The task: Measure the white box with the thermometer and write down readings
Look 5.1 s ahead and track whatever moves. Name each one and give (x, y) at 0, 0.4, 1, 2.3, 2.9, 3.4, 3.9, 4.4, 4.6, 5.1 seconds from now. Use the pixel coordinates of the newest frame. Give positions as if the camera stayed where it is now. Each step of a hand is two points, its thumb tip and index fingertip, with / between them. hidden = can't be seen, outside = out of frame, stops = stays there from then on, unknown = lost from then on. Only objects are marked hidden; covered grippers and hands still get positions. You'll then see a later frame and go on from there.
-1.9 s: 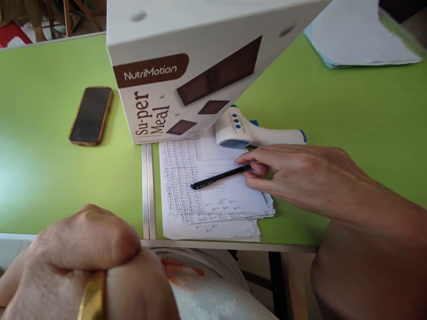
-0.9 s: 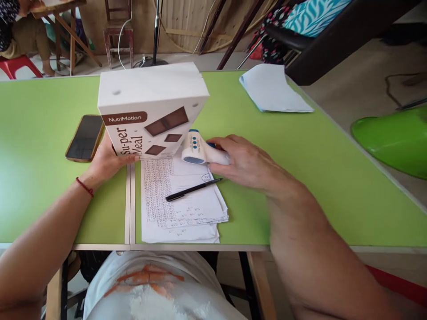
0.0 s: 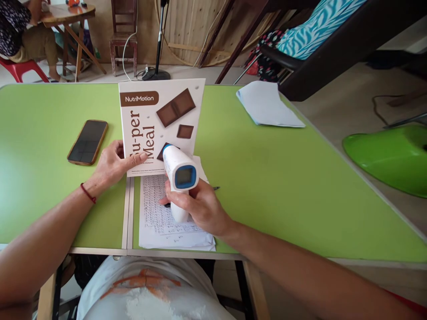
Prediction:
white NutriMotion Super Meal box: (161, 126) (160, 127) (159, 126) (153, 113) (150, 122) stops
white and blue infrared thermometer: (179, 178) (182, 181) (182, 180) (203, 159) stops
black pen: (191, 196) (191, 196) (191, 196) (191, 196) (190, 196) (274, 179) (221, 184) (218, 187) stops
left hand: (148, 156)/(136, 148) (150, 166)/(138, 151) (152, 165)/(142, 149) (140, 159)/(123, 130) (136, 160)/(125, 150) (158, 205)/(159, 191) (160, 205)/(164, 187) stops
right hand: (164, 193)/(169, 188) (163, 196)/(168, 197) (164, 193)/(174, 196) (201, 171)/(199, 158) (210, 187)/(206, 191) (201, 176)/(211, 178) (182, 182)/(186, 182) (180, 182)/(186, 188) (178, 183)/(185, 189) (181, 183)/(187, 188)

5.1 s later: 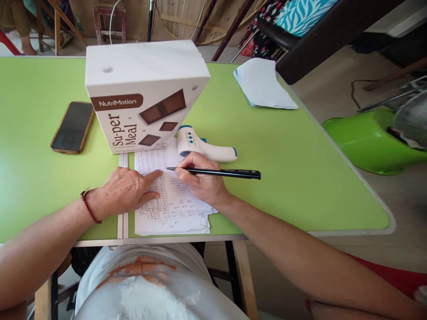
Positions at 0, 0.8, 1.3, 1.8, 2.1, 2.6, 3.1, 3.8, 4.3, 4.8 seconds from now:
black pen: (214, 172) (217, 171) (216, 172) (217, 172) (217, 171) (218, 172) (235, 176) (180, 187) (157, 197) (157, 197)
left hand: (156, 194)/(156, 173) (155, 193)/(156, 172) (155, 193)/(156, 173) (154, 193)/(155, 173) (154, 193)/(155, 172) (154, 194)/(156, 172) (154, 193)/(155, 172) (153, 188)/(151, 175) (129, 140)/(97, 131) (136, 148)/(115, 113)
right hand: (176, 170)/(182, 175) (179, 169)/(184, 174) (179, 170)/(184, 175) (179, 169)/(185, 174) (180, 169)/(185, 173) (179, 169)/(186, 174) (187, 167)/(190, 170) (197, 177)/(193, 185) (200, 156)/(200, 135) (196, 157)/(196, 137)

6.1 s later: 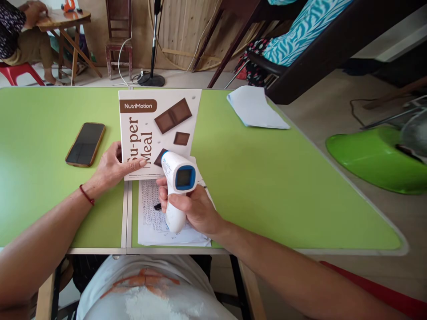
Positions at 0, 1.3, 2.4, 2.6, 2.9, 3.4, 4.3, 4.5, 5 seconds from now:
white NutriMotion Super Meal box: (159, 132) (158, 133) (157, 133) (157, 133) (157, 133) (157, 133) (151, 123) (154, 127) (149, 121)
white and blue infrared thermometer: (178, 184) (179, 185) (177, 186) (176, 185) (177, 186) (177, 186) (199, 161) (196, 161) (201, 162)
black pen: (161, 206) (161, 206) (161, 206) (161, 206) (161, 206) (161, 206) (161, 206) (161, 206) (182, 187)
left hand: (147, 163)/(135, 149) (148, 167)/(137, 151) (148, 167)/(135, 149) (148, 167)/(135, 149) (148, 167)/(136, 148) (149, 167)/(136, 149) (142, 161)/(124, 137) (143, 160)/(127, 135) (134, 152)/(114, 155)
right hand: (162, 196)/(159, 188) (159, 197)/(165, 199) (157, 198)/(168, 200) (156, 200)/(167, 200) (156, 200)/(167, 199) (157, 200)/(168, 199) (194, 169)/(191, 154) (194, 169)/(190, 154) (198, 188)/(196, 193)

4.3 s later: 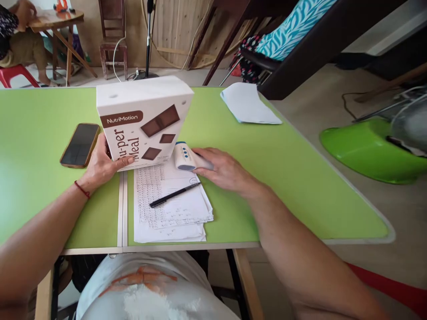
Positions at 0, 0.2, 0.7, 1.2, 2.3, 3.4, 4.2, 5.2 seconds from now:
black pen: (175, 194) (175, 194) (173, 186) (212, 175) (205, 184) (207, 184) stops
left hand: (135, 161)/(117, 137) (136, 160)/(120, 136) (127, 152)/(107, 156) (161, 208)/(161, 199) (155, 207)/(155, 199) stops
right hand: (188, 166)/(184, 152) (187, 167)/(184, 152) (192, 185)/(190, 190) (176, 179)/(178, 177) (171, 182)/(177, 188) (171, 182)/(177, 186) (173, 181)/(178, 186) (175, 181)/(181, 185)

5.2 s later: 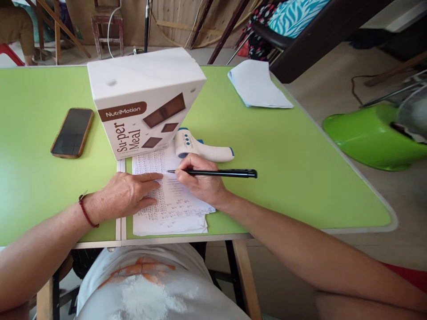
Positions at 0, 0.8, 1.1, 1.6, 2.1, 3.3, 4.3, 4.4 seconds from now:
white NutriMotion Super Meal box: (144, 105) (144, 105) (144, 105) (143, 106) (135, 101) (151, 114) stops
white and blue infrared thermometer: (197, 148) (197, 148) (197, 148) (195, 148) (219, 128) (172, 170) (168, 171) (168, 171)
black pen: (213, 172) (219, 185) (178, 195) (170, 190) stops
left hand: (153, 198)/(155, 189) (153, 197)/(155, 190) (141, 164)/(124, 176) (137, 154)/(106, 110) (133, 142)/(119, 128) (139, 155)/(130, 139) stops
right hand: (177, 171)/(182, 175) (185, 170)/(183, 173) (190, 173)/(183, 179) (194, 157)/(193, 141) (202, 152)/(207, 136) (158, 186)/(161, 187) (151, 186)/(162, 187) (151, 187)/(162, 187)

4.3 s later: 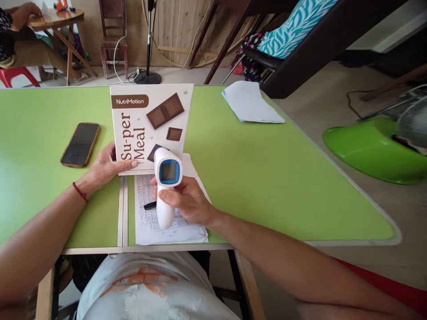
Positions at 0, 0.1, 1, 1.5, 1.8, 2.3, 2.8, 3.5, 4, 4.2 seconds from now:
white NutriMotion Super Meal box: (151, 128) (151, 128) (150, 124) (142, 120) (143, 121) stops
white and blue infrared thermometer: (167, 180) (167, 179) (173, 176) (192, 161) stops
black pen: (154, 204) (154, 204) (154, 204) (154, 204) (154, 204) (186, 178) (214, 181) (206, 189) stops
left hand: (141, 164)/(134, 148) (141, 164)/(134, 148) (138, 160)/(126, 141) (134, 159)/(120, 136) (134, 156)/(124, 140) (137, 171)/(130, 171) (160, 210)/(158, 200) (157, 206)/(157, 201) stops
right hand: (153, 193)/(163, 195) (152, 194)/(163, 195) (165, 192)/(168, 186) (193, 172)/(190, 163) (194, 170)/(190, 160) (192, 187)/(193, 190) (178, 184)/(181, 182) (173, 186)/(179, 190) stops

